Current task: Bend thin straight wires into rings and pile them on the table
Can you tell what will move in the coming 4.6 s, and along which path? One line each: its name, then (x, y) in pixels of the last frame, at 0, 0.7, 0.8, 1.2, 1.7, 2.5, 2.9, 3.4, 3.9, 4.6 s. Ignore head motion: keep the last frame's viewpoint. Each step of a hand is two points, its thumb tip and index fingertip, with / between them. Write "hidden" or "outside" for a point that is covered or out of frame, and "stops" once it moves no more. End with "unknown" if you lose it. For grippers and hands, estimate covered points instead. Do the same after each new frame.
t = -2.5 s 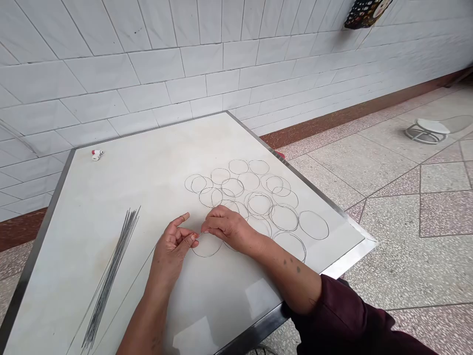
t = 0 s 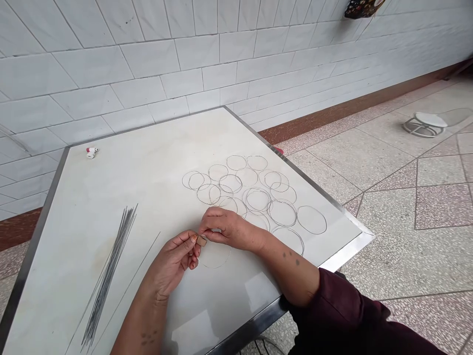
left hand: (199, 235)/(201, 245) (198, 235)/(200, 246) (200, 237)/(201, 247) (198, 235)/(201, 244) (200, 239)/(200, 249) (202, 244)/(205, 257) (200, 241)/(205, 253) (204, 240)/(206, 253) (206, 243)/(205, 252) (199, 238)/(198, 244)
right hand: (204, 235)/(200, 238) (204, 234)/(200, 238) (203, 235)/(200, 238) (202, 234)/(198, 233) (203, 242)/(200, 235) (203, 251)/(204, 245) (205, 240)/(204, 239) (208, 240)/(206, 244) (206, 241)/(205, 244) (203, 229)/(201, 229)

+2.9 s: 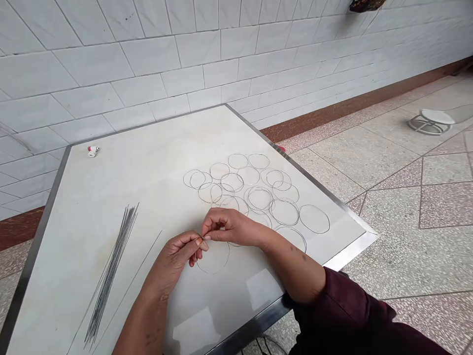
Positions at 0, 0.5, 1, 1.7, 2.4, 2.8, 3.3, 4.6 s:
thin wire ring: (213, 253) (213, 250) (216, 250) (214, 241) (215, 240) (205, 227) (205, 225) (205, 219)
left hand: (201, 240)/(206, 252) (206, 238)/(208, 251) (207, 242)/(206, 251) (200, 237)/(199, 242) (205, 244)/(204, 250) (194, 231)/(192, 236) (194, 233)/(191, 238) (194, 230)/(194, 231)
right hand: (207, 239)/(205, 238) (209, 239)/(208, 242) (208, 240)/(206, 243) (205, 228)/(203, 228) (205, 230)/(202, 234) (203, 267)/(196, 203) (200, 252)/(197, 200) (199, 248)/(203, 190)

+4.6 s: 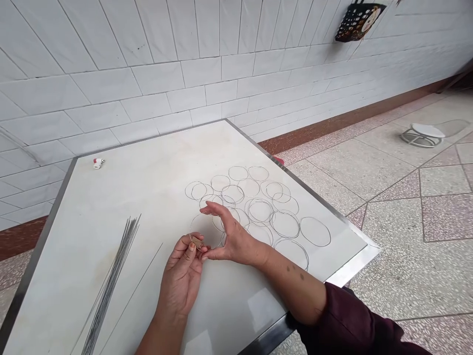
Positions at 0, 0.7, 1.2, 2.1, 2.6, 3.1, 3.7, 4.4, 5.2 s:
thin wire ring: (208, 232) (208, 232) (208, 230) (200, 235) (199, 230) (196, 224) (195, 217) (194, 216) (190, 212)
left hand: (197, 243)/(197, 245) (195, 239)/(200, 239) (198, 241)/(203, 234) (192, 237)/(190, 230) (185, 230)/(188, 225) (183, 216)/(186, 210) (196, 222)/(186, 207) (195, 224)/(186, 207) (191, 218)/(181, 204)
right hand: (202, 262)/(207, 204) (202, 258)/(208, 202) (202, 254)/(208, 202) (199, 255)/(200, 214) (200, 249)/(205, 223) (200, 244)/(203, 225) (201, 235)/(201, 220) (202, 234)/(198, 216) (200, 234)/(197, 215)

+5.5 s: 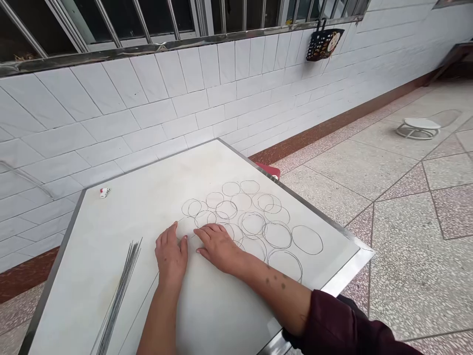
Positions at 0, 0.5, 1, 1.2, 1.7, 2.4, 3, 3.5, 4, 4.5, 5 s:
thin metal wire: (137, 315) (137, 315) (137, 315) (130, 332) (142, 326) (187, 342) outside outside outside outside outside
left hand: (183, 236)/(177, 224) (176, 342)/(183, 320) (130, 345)/(134, 311) outside/(133, 317) outside/(138, 316) outside/(173, 340) outside outside outside outside unknown
right hand: (197, 250)/(194, 233) (200, 280)/(195, 280) (229, 345)/(215, 331) (230, 346)/(215, 336) (229, 345)/(215, 335) outside/(213, 353) outside outside outside outside outside

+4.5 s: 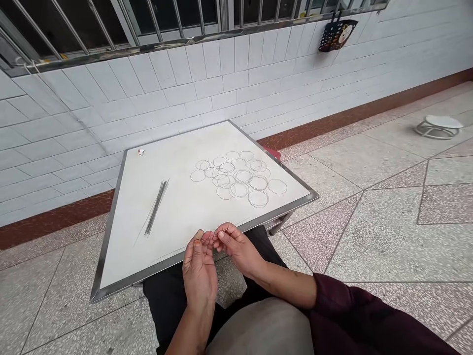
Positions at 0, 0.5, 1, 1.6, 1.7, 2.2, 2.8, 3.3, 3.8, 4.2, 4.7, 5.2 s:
thin metal wire: (205, 242) (205, 241) (203, 247) (213, 252) (215, 257) (225, 290) (225, 284) (203, 212) (199, 201) stops
left hand: (198, 240)/(199, 233) (195, 242)/(197, 233) (185, 239)/(186, 232) (193, 244)/(197, 238) (196, 246)/(204, 251) (208, 267)/(222, 279) (214, 256)/(229, 260) (193, 198)/(200, 204) (189, 192)/(196, 197) (190, 193)/(198, 198) (192, 193)/(200, 198) (193, 194)/(201, 201)
right hand: (219, 233)/(217, 236) (224, 230)/(224, 233) (225, 233)/(221, 234) (239, 230)/(223, 227) (240, 233)/(223, 228) (242, 251)/(224, 227) (233, 261)/(214, 240) (209, 204)/(194, 198) (207, 196)/(190, 193) (204, 196)/(190, 193) (199, 196)/(195, 196) (199, 196)/(193, 197)

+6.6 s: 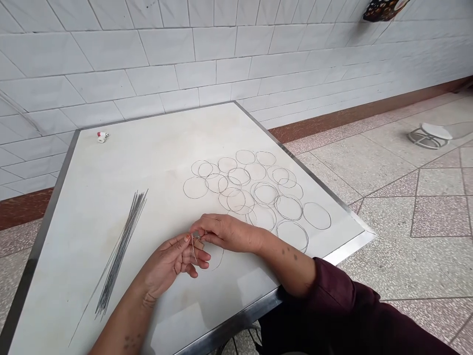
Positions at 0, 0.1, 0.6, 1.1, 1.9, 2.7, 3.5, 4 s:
thin metal wire: (208, 250) (208, 250) (207, 251) (205, 251) (200, 257) (212, 256) (204, 249) (194, 237)
left hand: (191, 234)/(202, 247) (193, 234)/(201, 247) (194, 239)/(200, 248) (195, 243)/(202, 246) (199, 253)/(203, 256) (200, 255)/(205, 256) (194, 249)/(196, 255) (185, 246)/(185, 254)
right hand: (202, 238)/(189, 237) (201, 237)/(189, 238) (201, 238)/(199, 239) (201, 237)/(200, 240) (200, 246)/(199, 247) (206, 237)/(197, 250) (197, 230)/(193, 228) (197, 289)/(186, 207)

